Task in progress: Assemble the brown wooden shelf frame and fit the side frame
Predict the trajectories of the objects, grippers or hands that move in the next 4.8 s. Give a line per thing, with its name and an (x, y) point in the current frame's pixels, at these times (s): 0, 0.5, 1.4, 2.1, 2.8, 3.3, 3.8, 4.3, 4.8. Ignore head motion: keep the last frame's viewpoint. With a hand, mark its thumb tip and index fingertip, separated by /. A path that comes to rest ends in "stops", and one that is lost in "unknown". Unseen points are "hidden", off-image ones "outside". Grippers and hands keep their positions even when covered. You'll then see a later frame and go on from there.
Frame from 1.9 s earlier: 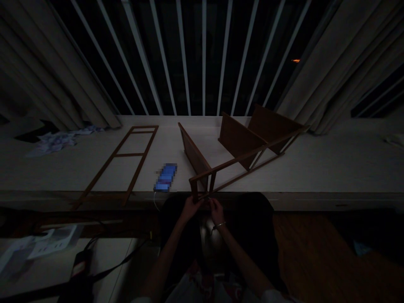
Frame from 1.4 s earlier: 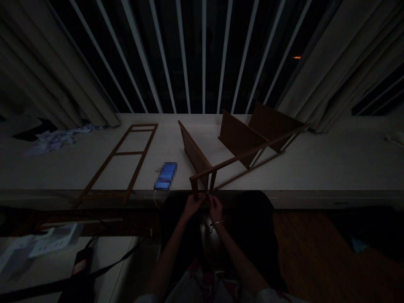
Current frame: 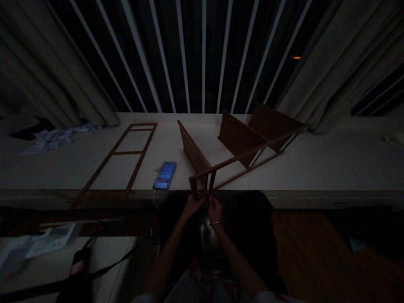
right hand: (211, 200)/(208, 198) (211, 200)/(208, 197) (209, 197)/(207, 197) (210, 197)/(206, 200) (210, 196)/(205, 201) (209, 194)/(204, 202) (209, 196)/(213, 197) (210, 196)/(219, 190) (208, 197)/(210, 195)

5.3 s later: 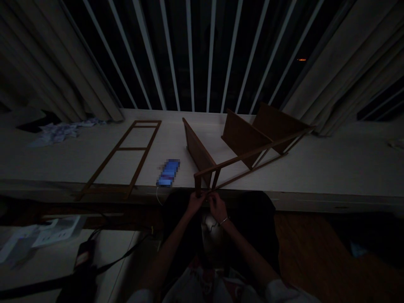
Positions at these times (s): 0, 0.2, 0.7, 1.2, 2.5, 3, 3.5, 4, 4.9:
right hand: (211, 199)/(209, 196) (211, 198)/(210, 196) (208, 199)/(212, 197) (211, 200)/(210, 200) (220, 193)/(222, 189) (217, 194)/(217, 192) (211, 198)/(209, 196) (208, 199)/(210, 197) (212, 200)/(212, 200)

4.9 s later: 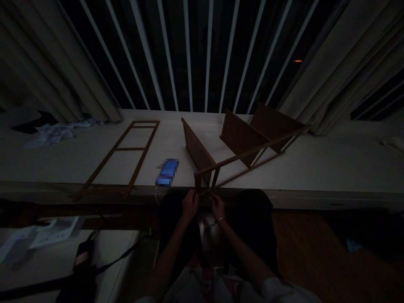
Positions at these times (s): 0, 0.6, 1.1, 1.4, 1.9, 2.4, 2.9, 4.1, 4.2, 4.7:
left hand: (197, 195)/(199, 194) (189, 173)/(191, 167) (209, 146)/(210, 148) (214, 152)/(208, 152) (210, 147)/(208, 152) (209, 146)/(212, 147) (187, 195)/(189, 193) (211, 196)/(212, 196) stops
right hand: (211, 198)/(211, 198) (212, 198)/(212, 198) (213, 198)/(213, 199) (213, 197)/(213, 199) (219, 195)/(219, 194) (222, 194)/(219, 192) (223, 194)/(217, 191) (216, 196)/(212, 193) (216, 196)/(213, 192) (218, 199)/(216, 200)

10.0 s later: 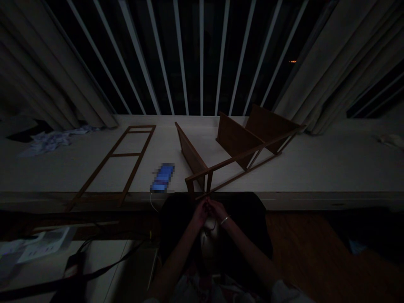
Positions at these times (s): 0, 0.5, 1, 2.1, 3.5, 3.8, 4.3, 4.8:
small metal hex key: (207, 201) (206, 201) (205, 203) (207, 200) (213, 195) (213, 195) (207, 197) (206, 199)
left hand: (207, 200)/(208, 200) (205, 208)/(206, 205) (202, 207)/(202, 206) (208, 205)/(209, 207) (209, 200)/(208, 199) (209, 200)/(209, 199) (205, 202)/(206, 202) (205, 202)/(203, 199)
right hand: (210, 200)/(208, 203) (209, 199)/(208, 203) (208, 200)/(207, 203) (209, 202)/(207, 201) (217, 197)/(219, 197) (217, 197)/(215, 196) (210, 198)/(208, 198) (207, 200)/(205, 200)

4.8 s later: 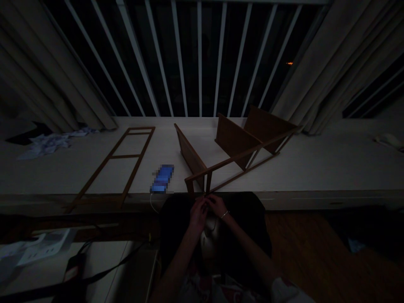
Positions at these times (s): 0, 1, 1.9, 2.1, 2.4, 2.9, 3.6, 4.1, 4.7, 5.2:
right hand: (206, 200)/(205, 200) (209, 201)/(210, 199) (211, 201)/(210, 199) (210, 201)/(209, 199) (212, 203)/(210, 202) (216, 196)/(214, 193) (212, 196)/(209, 200) (210, 199)/(207, 200) (207, 202)/(206, 200) (207, 202)/(207, 200)

